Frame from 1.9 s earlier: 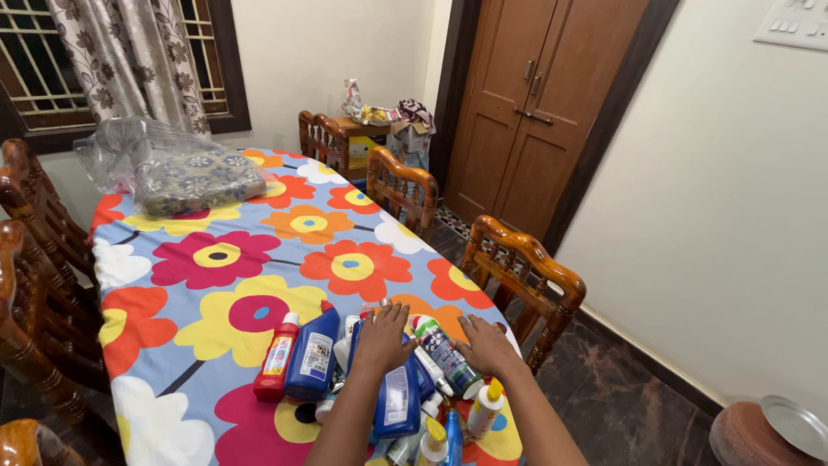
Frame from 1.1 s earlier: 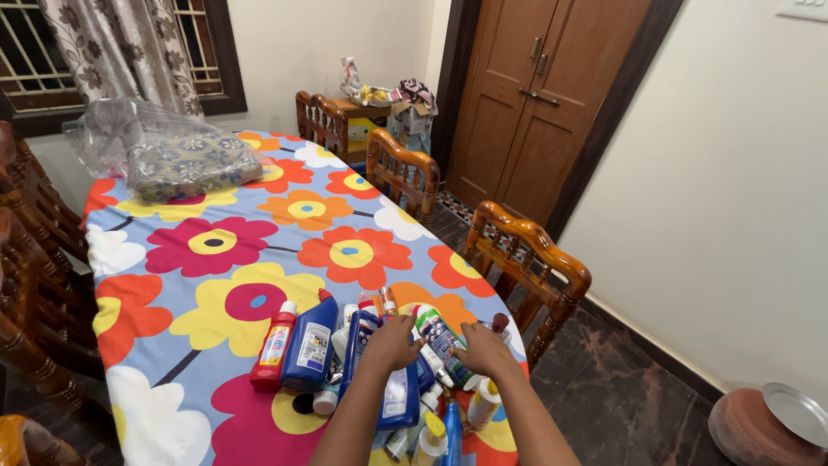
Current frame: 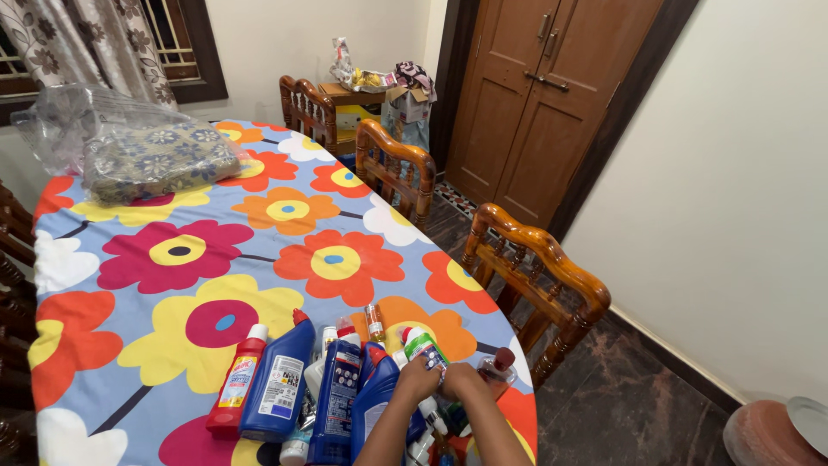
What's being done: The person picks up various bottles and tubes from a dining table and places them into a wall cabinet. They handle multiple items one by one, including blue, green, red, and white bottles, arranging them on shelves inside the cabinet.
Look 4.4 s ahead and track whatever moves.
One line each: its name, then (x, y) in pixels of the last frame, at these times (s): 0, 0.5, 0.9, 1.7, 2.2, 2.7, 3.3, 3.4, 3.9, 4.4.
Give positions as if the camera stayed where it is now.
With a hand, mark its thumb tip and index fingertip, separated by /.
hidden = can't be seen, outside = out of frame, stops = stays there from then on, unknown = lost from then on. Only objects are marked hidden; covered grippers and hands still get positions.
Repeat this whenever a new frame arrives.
green cleaner bottle with white neck and red cap: (431, 362) (430, 360) (428, 354) (609, 416) hidden hidden hidden hidden hidden hidden
left hand: (440, 368)/(429, 367) (438, 368)/(430, 369) (444, 356)/(424, 356) outside/(585, 390) unknown
right hand: (444, 389)/(451, 386) (438, 376)/(449, 372) (443, 365)/(453, 366) (576, 433)/(613, 415) unknown

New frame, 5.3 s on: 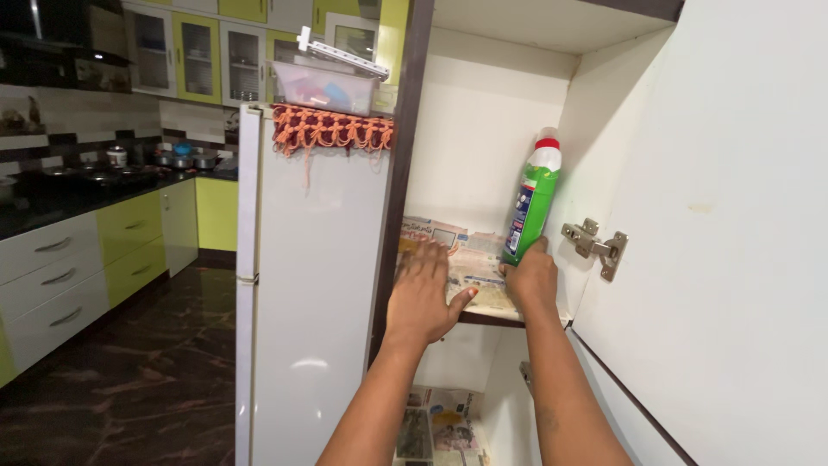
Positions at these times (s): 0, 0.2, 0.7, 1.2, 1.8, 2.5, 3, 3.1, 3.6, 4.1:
left hand: (473, 287)/(440, 242) (460, 323)/(457, 268) (174, 422)/(110, 353) unknown
right hand: (503, 269)/(537, 248) (484, 261)/(520, 227) (254, 351)/(281, 292) outside unknown

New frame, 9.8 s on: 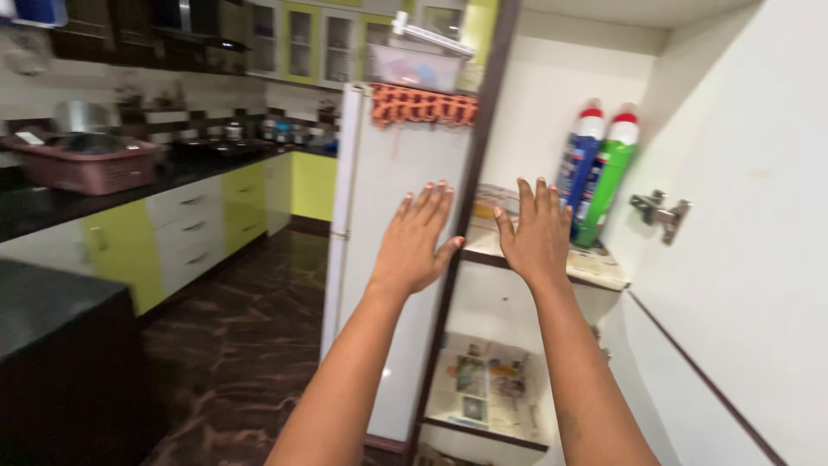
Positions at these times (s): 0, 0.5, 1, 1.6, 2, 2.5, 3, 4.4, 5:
left hand: (460, 239)/(447, 187) (108, 424)/(30, 365) unknown
right hand: (498, 212)/(524, 180) (225, 350)/(243, 290) outside unknown

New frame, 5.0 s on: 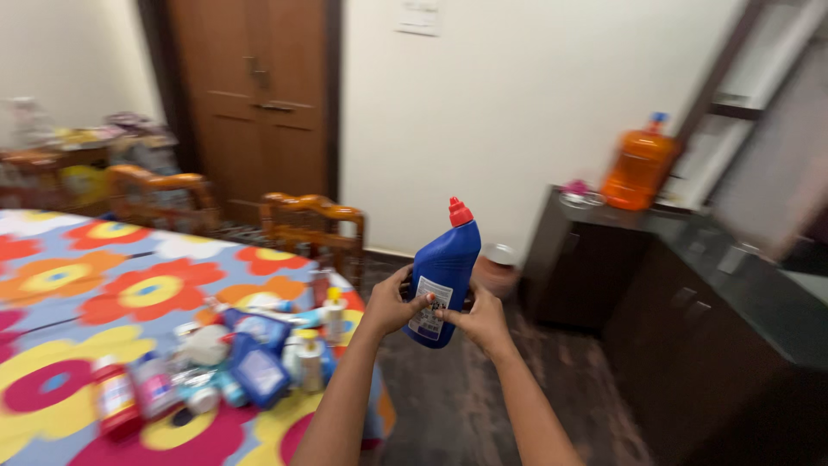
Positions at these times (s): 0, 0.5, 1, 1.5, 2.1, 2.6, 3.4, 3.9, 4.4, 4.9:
wide blue angled-neck bottle with black-and-white label: (441, 278) (808, 378) outside hidden hidden hidden hidden hidden hidden hidden
left hand: (433, 299)/(416, 266) (790, 400)/(760, 347) outside unknown
right hand: (439, 315)/(449, 283) (802, 429)/outside outside unknown

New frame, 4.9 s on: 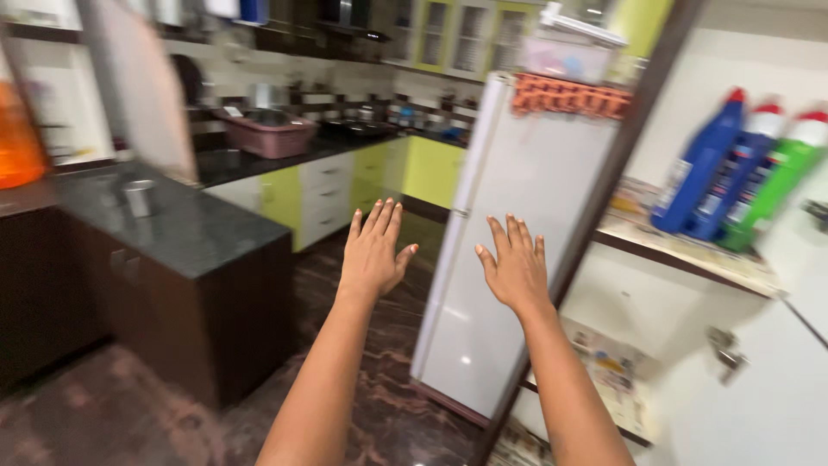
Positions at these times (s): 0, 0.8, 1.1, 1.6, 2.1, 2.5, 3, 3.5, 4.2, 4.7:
left hand: (414, 246)/(396, 203) outside unknown
right hand: (480, 248)/(493, 218) (38, 404)/(39, 339) outside unknown

